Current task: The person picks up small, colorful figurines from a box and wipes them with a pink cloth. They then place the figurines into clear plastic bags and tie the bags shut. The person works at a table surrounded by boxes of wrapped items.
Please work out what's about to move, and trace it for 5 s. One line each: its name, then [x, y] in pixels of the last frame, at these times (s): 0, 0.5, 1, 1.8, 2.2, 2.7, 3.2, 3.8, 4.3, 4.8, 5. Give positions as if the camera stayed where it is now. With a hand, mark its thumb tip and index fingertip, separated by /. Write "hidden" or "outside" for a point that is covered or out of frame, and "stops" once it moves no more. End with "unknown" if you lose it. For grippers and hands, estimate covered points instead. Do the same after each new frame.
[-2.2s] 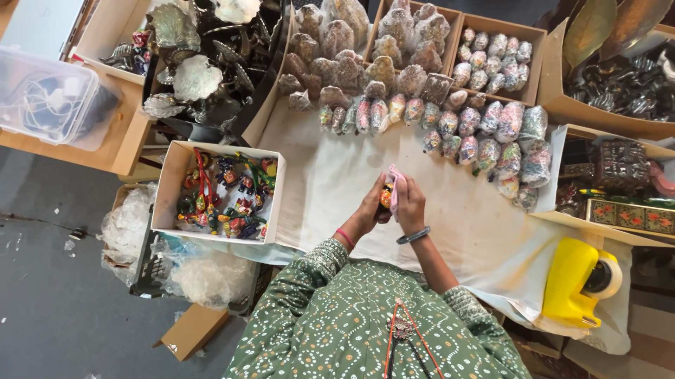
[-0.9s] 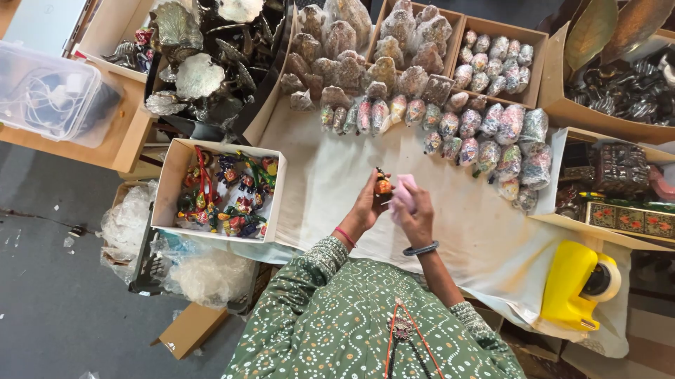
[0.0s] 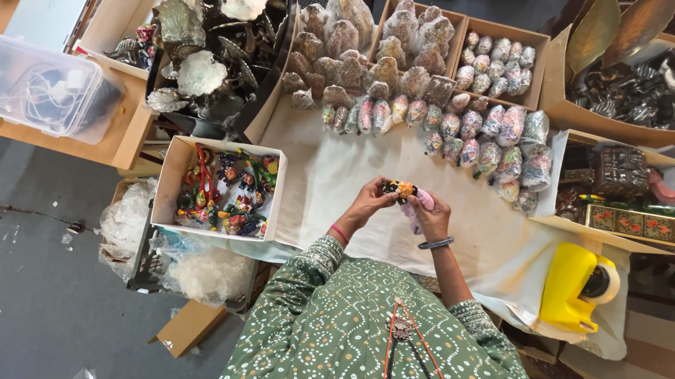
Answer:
small black and orange elephant figurine: [399, 189] [399, 179] [385, 191] [391, 191] [391, 192] [396, 191] [393, 187] [393, 195] [386, 188] [394, 185] [400, 185]
pink cloth: [417, 205] [422, 205] [397, 191] [405, 192] [403, 192] [422, 203] [401, 190] [411, 204] [401, 196] [406, 203] [403, 202]
left hand: [396, 195]/[397, 186] [402, 184]/[397, 173] [389, 195]/[388, 186] [388, 195]/[386, 188] [388, 195]/[386, 189] [389, 196]/[385, 191] [381, 200]/[383, 195] [398, 191]/[398, 191] [391, 180]/[388, 184] [385, 172]/[389, 180] [391, 175]/[394, 179]
right hand: [411, 197]/[414, 195] [422, 193]/[426, 191] [394, 200]/[395, 181] [400, 200]/[404, 180] [398, 199]/[406, 180] [419, 197]/[428, 195] [388, 193]/[403, 182] [398, 203]/[410, 198] [394, 204]/[399, 186] [408, 192]/[411, 183] [402, 190]/[404, 183]

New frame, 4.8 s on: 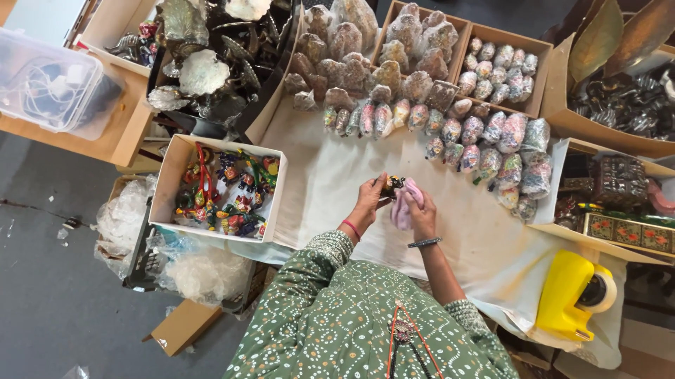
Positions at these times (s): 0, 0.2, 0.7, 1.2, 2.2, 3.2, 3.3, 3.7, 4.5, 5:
small black and orange elephant figurine: [393, 186] [399, 187] [392, 183] [398, 189] [387, 196] [382, 194] [382, 196] [386, 197] [409, 190] [410, 189]
pink cloth: [405, 204] [402, 203] [410, 206] [406, 206] [397, 189] [402, 202] [398, 206] [401, 205] [409, 212] [421, 202]
left hand: [385, 173]/[389, 181] [391, 176]/[394, 181] [385, 173]/[388, 174] [390, 177]/[396, 176] [379, 169]/[400, 178] [381, 176]/[400, 173] [385, 180]/[403, 177] [388, 182]/[403, 185] [396, 181]/[406, 180] [405, 187]/[409, 187]
right hand: [407, 194]/[410, 185] [401, 191]/[403, 184] [410, 201]/[414, 202] [399, 200]/[410, 194] [397, 173]/[394, 174] [401, 205]/[401, 188] [398, 205]/[396, 188] [401, 203]/[398, 193] [403, 196]/[407, 192] [410, 197]/[419, 195]

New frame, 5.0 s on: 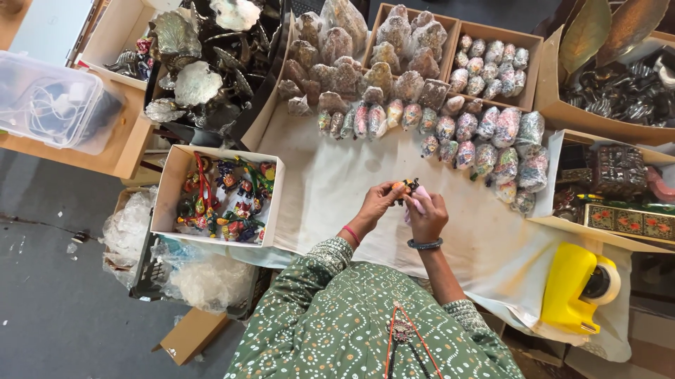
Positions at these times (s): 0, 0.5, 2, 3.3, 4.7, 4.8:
small black and orange elephant figurine: [406, 188] [400, 185] [388, 183] [397, 198] [389, 199] [388, 196]
pink cloth: [417, 201] [410, 207] [425, 203] [404, 206] [399, 201] [397, 194]
left hand: [401, 186]/[406, 186] [391, 178]/[401, 181] [384, 180]/[384, 175] [390, 192]/[390, 185] [386, 201]/[391, 193] [385, 199]/[390, 190]
right hand: [406, 196]/[415, 194] [412, 196]/[413, 182] [428, 197]/[432, 187] [395, 207]/[403, 188] [402, 176]/[405, 181] [401, 180]/[404, 177]

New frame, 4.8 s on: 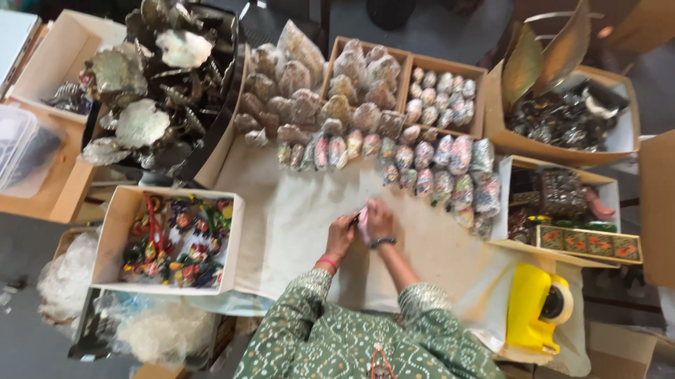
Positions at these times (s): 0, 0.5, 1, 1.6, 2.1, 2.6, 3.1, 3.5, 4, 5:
small black and orange elephant figurine: [355, 220] [360, 213] [359, 218] [367, 207] [361, 214] [362, 208] [355, 211] [363, 209] [343, 200] [343, 200]
pink cloth: [365, 218] [368, 210] [369, 205] [374, 221] [368, 215] [381, 233] [365, 209] [369, 239] [419, 237] hidden
large clear bag of plastic wraps: [158, 326] [158, 326] [158, 326] [158, 326] [158, 326] [158, 326] [158, 326] [158, 326] [158, 326] [154, 303]
left hand: [353, 224]/[358, 214] [352, 222]/[355, 211] [357, 223]/[359, 218] [368, 219]/[369, 197] [359, 215]/[368, 198] [360, 217]/[366, 193] [356, 219]/[358, 187] [358, 217]/[360, 186] [297, 236]/[285, 212] [115, 301]/[119, 299]
right hand: [368, 204]/[370, 201] [367, 206]/[372, 197] [362, 205]/[369, 193] [370, 219]/[374, 213] [363, 220]/[371, 202] [379, 223]/[385, 223] [364, 201]/[369, 199] [367, 236]/[375, 238] [407, 236]/[425, 221] [379, 216]/[384, 208]

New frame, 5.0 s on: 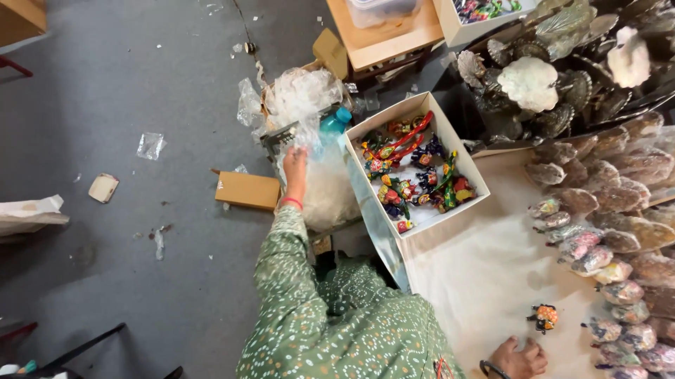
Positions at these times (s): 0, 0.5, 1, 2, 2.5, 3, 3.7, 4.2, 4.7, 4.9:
small clear plastic wrap: hidden hidden hidden [316, 158] [334, 160] [547, 260] [566, 340] [513, 301] [523, 328] [518, 328]
large clear bag of plastic wraps: [322, 181] [318, 197] [327, 210] [322, 212] [325, 208] stops
left hand: [304, 147]/[305, 147] [280, 177]/[277, 178] [343, 229]/[343, 221] [316, 170]/[318, 164] [320, 203]/[325, 183] [328, 165]/[327, 169] [560, 332]/[568, 322] [508, 269]/[515, 279] [523, 294]/[528, 302] [514, 277]/[515, 286]
right hand: [514, 340]/[527, 342] [438, 245]/[437, 237] [422, 267]/[422, 263] [321, 162]/[317, 137] [343, 158]/[346, 156] [566, 289]/[564, 287] outside outside [542, 360]/[552, 351] [540, 371]/[552, 363]

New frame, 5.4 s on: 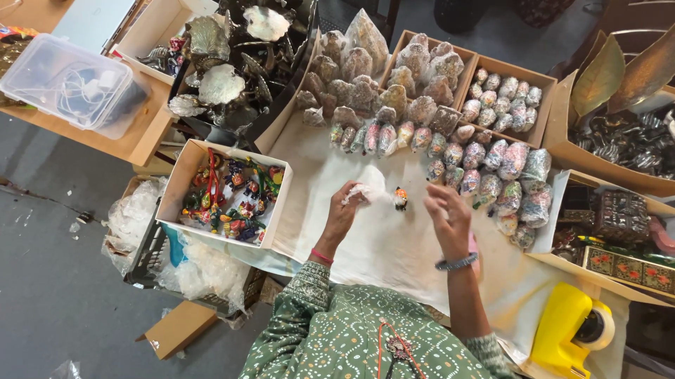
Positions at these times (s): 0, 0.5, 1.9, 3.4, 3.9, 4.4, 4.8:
small clear plastic wrap: [369, 187] [368, 195] [341, 205] [350, 231] [342, 230] [352, 232] [339, 224]
left hand: [361, 189]/[366, 189] [363, 195]/[368, 194] [285, 203]/[275, 187] [349, 220]/[359, 212] [352, 209]/[357, 194] [355, 208]/[352, 190] [361, 212]/[349, 189]
right hand: [430, 201]/[430, 189] [384, 201]/[384, 191] [390, 214]/[384, 212] [375, 223]/[378, 213] [378, 224]/[383, 215] [400, 237]/[403, 231] [372, 216]/[375, 205]

